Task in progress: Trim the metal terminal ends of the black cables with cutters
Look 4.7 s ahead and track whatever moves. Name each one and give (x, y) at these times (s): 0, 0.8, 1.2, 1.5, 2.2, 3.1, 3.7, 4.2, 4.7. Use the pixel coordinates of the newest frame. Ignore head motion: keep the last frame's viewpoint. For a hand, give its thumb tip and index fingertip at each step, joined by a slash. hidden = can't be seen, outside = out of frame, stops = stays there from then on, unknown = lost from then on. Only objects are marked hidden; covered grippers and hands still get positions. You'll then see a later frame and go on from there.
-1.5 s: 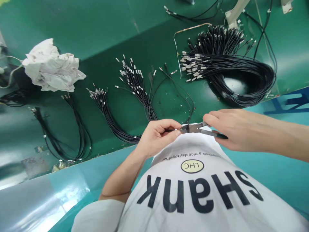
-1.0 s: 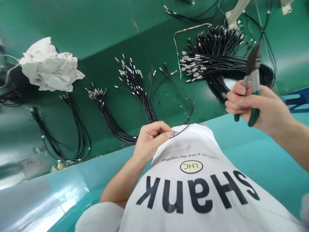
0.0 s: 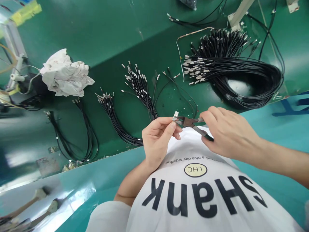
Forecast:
green-handled cutters: (196, 125) (198, 122) (196, 125) (197, 131) (196, 126) (198, 134) (200, 135) (200, 131) (199, 130)
left hand: (174, 124)/(176, 122) (174, 124)/(174, 122) (175, 124)/(175, 124) (175, 123)/(178, 125) (175, 124)/(177, 126) (177, 127)/(179, 130) (176, 125)/(177, 128) (176, 127)/(179, 129) (177, 128)/(180, 128)
right hand: (206, 131)/(205, 125) (214, 119)/(208, 121) (208, 128)/(205, 126) (207, 145)/(208, 140) (207, 136)/(204, 130) (205, 151)/(205, 144) (204, 155)/(207, 144) (213, 139)/(209, 132) (212, 142)/(207, 135)

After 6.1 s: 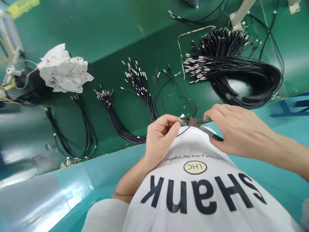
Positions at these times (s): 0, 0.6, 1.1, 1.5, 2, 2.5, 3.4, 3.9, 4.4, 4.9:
green-handled cutters: (201, 124) (201, 124) (201, 133) (209, 116) (197, 125) (198, 124) (198, 124) (197, 124) (196, 131) (199, 128)
left hand: (179, 123)/(181, 124) (180, 125)/(182, 127) (178, 125)/(180, 128) (174, 120)/(178, 121) (176, 123)/(177, 122) (177, 123)/(178, 122) (178, 122)/(179, 121) (178, 121)/(178, 123) (173, 121)/(175, 124) (173, 121)/(176, 124)
right hand: (212, 131)/(208, 122) (218, 126)/(218, 128) (208, 150)/(209, 141) (213, 129)/(212, 120) (211, 132)/(208, 125) (215, 128)/(215, 129) (214, 131)/(214, 129) (212, 133)/(211, 133) (202, 145)/(203, 141) (201, 144)/(204, 138)

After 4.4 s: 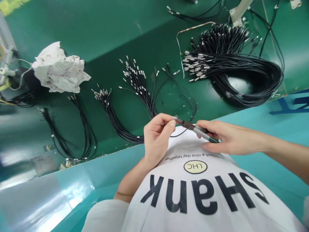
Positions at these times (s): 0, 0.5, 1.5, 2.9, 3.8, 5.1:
green-handled cutters: (197, 130) (201, 127) (195, 128) (199, 123) (225, 95) (197, 122)
right hand: (204, 145)/(205, 141) (203, 144)/(206, 138) (202, 140)/(199, 134) (211, 130)/(208, 121) (214, 114)/(219, 108) (207, 130)/(206, 124)

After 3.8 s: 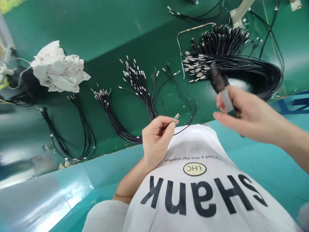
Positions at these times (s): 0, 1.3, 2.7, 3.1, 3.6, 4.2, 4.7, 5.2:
green-handled cutters: (225, 98) (197, 124) (195, 123) (194, 123) (230, 80) (194, 104) (200, 100) (212, 106)
single black cable with metal terminals: (196, 106) (196, 106) (196, 107) (197, 108) (196, 108) (185, 98) (187, 101) (190, 106)
left hand: (174, 123)/(176, 123) (175, 124)/(175, 123) (169, 121)/(172, 118) (172, 123)/(174, 118) (170, 123)/(172, 120) (181, 125)/(183, 126) (179, 127)/(186, 126) (183, 128)/(185, 126)
right hand: (214, 117)/(218, 111) (207, 132)/(205, 126) (206, 131)/(204, 121) (207, 129)/(206, 124) (210, 108)/(216, 104) (186, 123)/(190, 113) (187, 125)/(193, 111) (193, 128)/(199, 116)

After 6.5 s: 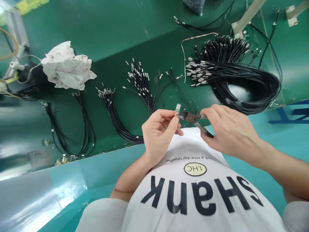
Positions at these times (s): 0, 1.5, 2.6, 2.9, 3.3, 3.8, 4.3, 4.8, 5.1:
green-handled cutters: (198, 121) (199, 124) (229, 106) (199, 124) (199, 125) (199, 124) (202, 131) (197, 128) (197, 130)
left hand: (179, 117)/(177, 118) (180, 122)/(179, 118) (176, 122)/(176, 121) (178, 121)/(178, 119) (180, 121)/(180, 119) (180, 123)/(181, 120) (180, 123)/(181, 121) (179, 120)/(178, 118) (177, 119)/(177, 118)
right hand: (206, 127)/(202, 117) (212, 132)/(211, 129) (214, 130)/(219, 122) (205, 134)/(204, 125) (205, 133)/(204, 125) (210, 136)/(208, 131) (208, 147)/(212, 141) (198, 142)/(201, 136) (198, 142)/(202, 134)

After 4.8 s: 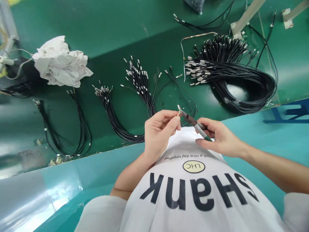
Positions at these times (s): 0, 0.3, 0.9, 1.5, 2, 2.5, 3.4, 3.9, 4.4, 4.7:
green-handled cutters: (198, 127) (198, 129) (196, 122) (204, 119) (206, 105) (203, 99) (201, 102) (200, 100) (199, 122) (200, 123)
single black cable with metal terminals: (196, 110) (195, 108) (194, 108) (193, 109) (190, 103) (193, 104) (191, 104) (192, 102) (199, 107) (200, 108)
left hand: (180, 118)/(180, 116) (178, 118)/(178, 117) (176, 116)/(177, 115) (176, 117)/(176, 116) (185, 122)/(189, 125) (188, 125)/(188, 123) (186, 125)/(188, 125) (186, 124)/(188, 121) (181, 120)/(182, 115) (182, 121)/(182, 116)
right hand: (199, 141)/(201, 134) (199, 141)/(203, 132) (200, 132)/(198, 123) (202, 130)/(207, 125) (191, 124)/(198, 112) (193, 120)/(198, 109) (190, 121)/(197, 110) (193, 117)/(197, 108) (207, 131)/(204, 122) (211, 133)/(211, 128)

